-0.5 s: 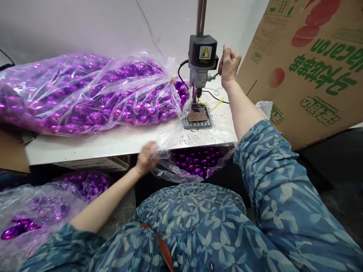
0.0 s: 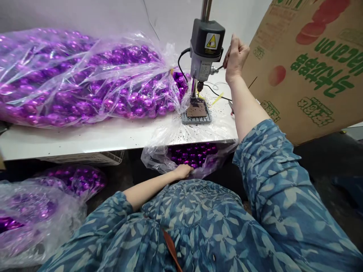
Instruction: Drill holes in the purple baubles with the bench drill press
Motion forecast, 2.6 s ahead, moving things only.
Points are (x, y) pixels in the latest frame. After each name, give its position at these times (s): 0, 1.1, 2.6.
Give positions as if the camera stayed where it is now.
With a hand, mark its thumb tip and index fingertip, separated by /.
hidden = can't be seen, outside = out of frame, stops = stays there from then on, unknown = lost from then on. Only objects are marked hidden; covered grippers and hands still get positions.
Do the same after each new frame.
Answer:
large tied clear bag of purple baubles: (85, 79) (85, 79) (69, 67)
open clear bag with purple baubles: hidden (183, 156) (170, 137)
right hand: (223, 34)/(222, 46) (232, 31)/(228, 51) (239, 23)/(234, 57)

